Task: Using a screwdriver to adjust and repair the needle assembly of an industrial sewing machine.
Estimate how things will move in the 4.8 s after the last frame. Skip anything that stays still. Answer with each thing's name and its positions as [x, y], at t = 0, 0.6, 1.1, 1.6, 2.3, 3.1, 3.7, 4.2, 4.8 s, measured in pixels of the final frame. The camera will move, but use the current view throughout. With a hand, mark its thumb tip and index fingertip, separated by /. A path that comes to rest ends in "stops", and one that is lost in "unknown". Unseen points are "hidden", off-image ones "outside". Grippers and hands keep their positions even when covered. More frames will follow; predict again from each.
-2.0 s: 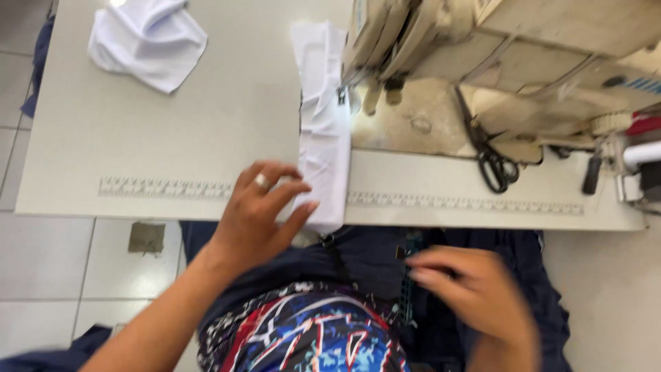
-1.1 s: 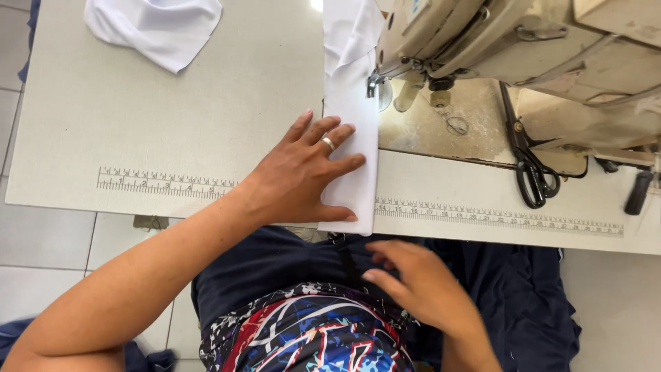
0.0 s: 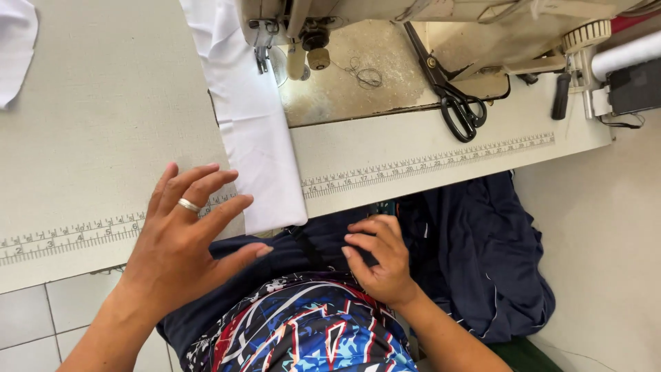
left hand: [267, 250]/[247, 204] [242, 243]/[222, 214] [249, 237]/[231, 208] [250, 223]/[231, 194] stops
right hand: [342, 245]/[345, 239] [392, 218]/[401, 192] [381, 222]/[403, 189] [384, 228]/[400, 197] [389, 224]/[406, 192] [401, 198]/[399, 196] [414, 194]/[415, 194] [403, 196]/[405, 194] [397, 193]/[397, 188]

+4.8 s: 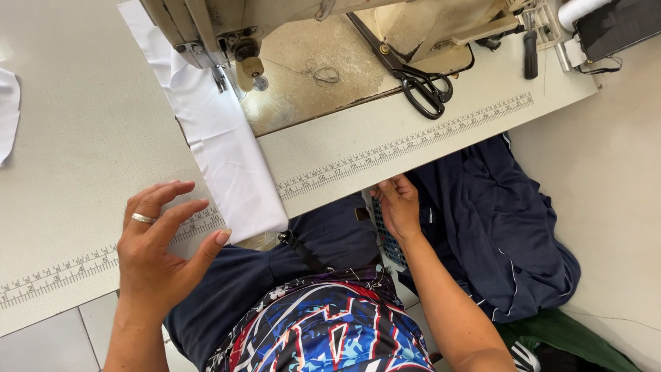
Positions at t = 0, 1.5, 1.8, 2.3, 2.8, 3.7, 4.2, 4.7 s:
left hand: [226, 229]/[203, 205] [81, 244]/outside [254, 216]/[231, 157] [252, 233]/[228, 158] [249, 234]/[225, 158] [208, 108]/[173, 45] [215, 123]/[186, 52] [219, 124]/[190, 43]
right hand: [382, 181]/[382, 176] [343, 229]/[339, 224] [257, 219]/[260, 205] [264, 221]/[263, 207] [258, 214]/[261, 202] unknown

